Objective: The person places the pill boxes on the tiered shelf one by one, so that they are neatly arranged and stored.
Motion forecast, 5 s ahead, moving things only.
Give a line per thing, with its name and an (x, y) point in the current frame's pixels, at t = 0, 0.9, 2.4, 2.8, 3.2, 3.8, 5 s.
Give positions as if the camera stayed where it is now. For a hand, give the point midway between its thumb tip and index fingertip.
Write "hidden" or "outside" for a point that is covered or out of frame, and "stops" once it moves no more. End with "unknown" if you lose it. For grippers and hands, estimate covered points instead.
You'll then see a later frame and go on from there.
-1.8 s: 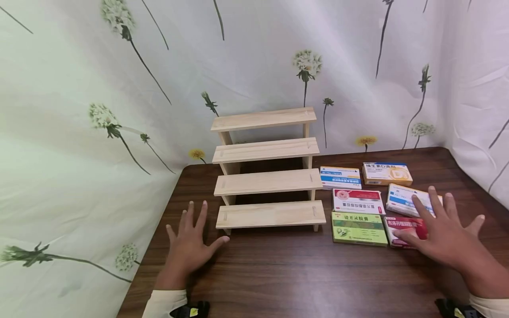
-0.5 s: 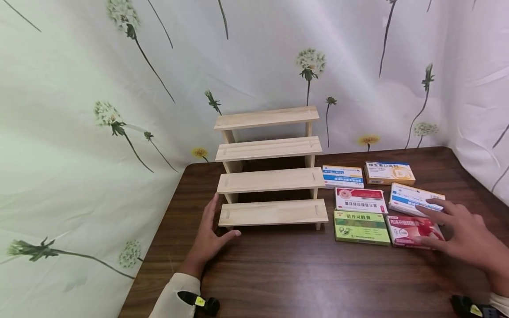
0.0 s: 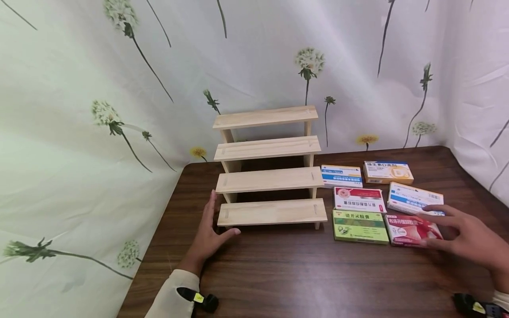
right hand: (410, 231) (426, 211) (422, 206) (420, 206) (421, 204) (423, 202) (423, 193)

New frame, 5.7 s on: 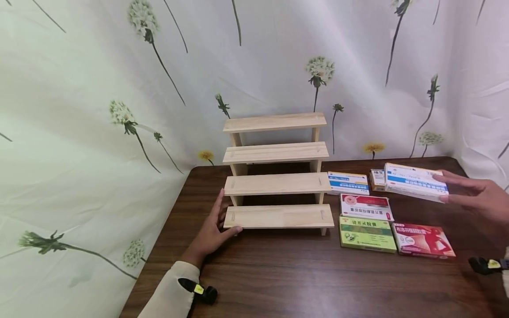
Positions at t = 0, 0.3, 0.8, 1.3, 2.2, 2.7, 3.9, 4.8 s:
white and blue pill box: (416, 182) (410, 173) (399, 159) (386, 143) (345, 119) (319, 119) (267, 112) (253, 119)
right hand: (423, 184) (418, 174) (408, 160) (395, 142) (352, 117) (326, 116) (270, 112) (255, 117)

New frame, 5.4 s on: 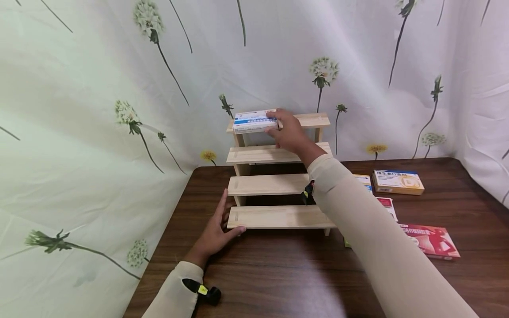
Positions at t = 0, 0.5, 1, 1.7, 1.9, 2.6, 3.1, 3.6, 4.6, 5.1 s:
right hand: (255, 122) (254, 121) (257, 120) (269, 123) (274, 129) (294, 146) (315, 156) (347, 165) (383, 183) (402, 201)

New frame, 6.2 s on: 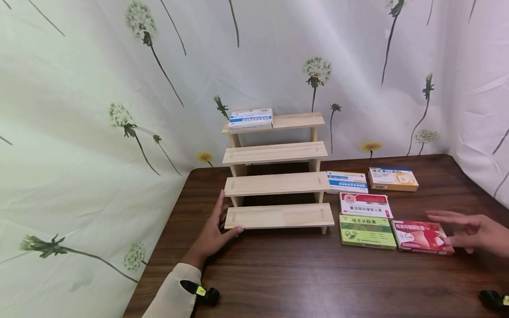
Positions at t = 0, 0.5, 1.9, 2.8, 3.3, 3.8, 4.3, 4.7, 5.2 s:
red pill box: (422, 237) (422, 237) (423, 237) (425, 237) (426, 236) (428, 229) (428, 222) (426, 217) (426, 207)
right hand: (420, 227) (420, 233) (421, 240) (424, 239) (426, 238) (425, 232) (427, 225) (425, 220) (426, 210)

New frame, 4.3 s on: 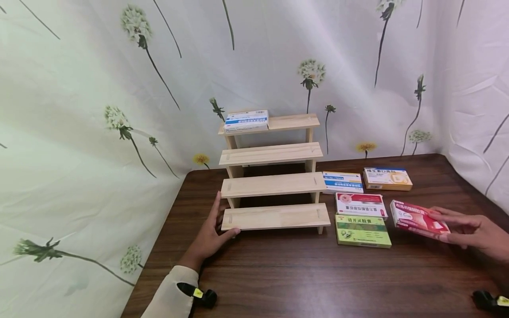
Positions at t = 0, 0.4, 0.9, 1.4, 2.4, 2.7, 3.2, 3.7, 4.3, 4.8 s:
red pill box: (420, 219) (419, 214) (420, 205) (417, 192) (395, 165) (385, 158) (370, 149) (359, 136) (338, 121) (318, 114)
right hand: (421, 224) (419, 218) (419, 208) (418, 195) (394, 166) (385, 158) (370, 148) (358, 135) (336, 119) (317, 113)

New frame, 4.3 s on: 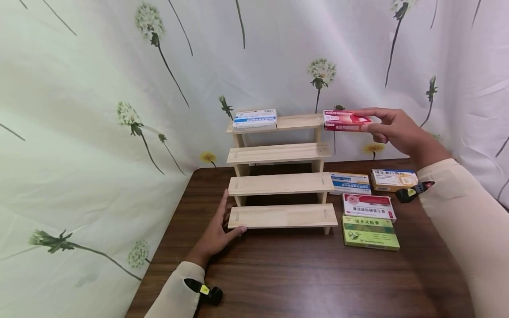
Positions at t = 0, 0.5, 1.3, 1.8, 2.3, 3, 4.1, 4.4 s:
red pill box: (348, 121) (328, 114) (308, 115) (302, 118) stops
right hand: (346, 119) (327, 113) (306, 114) (300, 116) (300, 116) (297, 116) (312, 117) (320, 123)

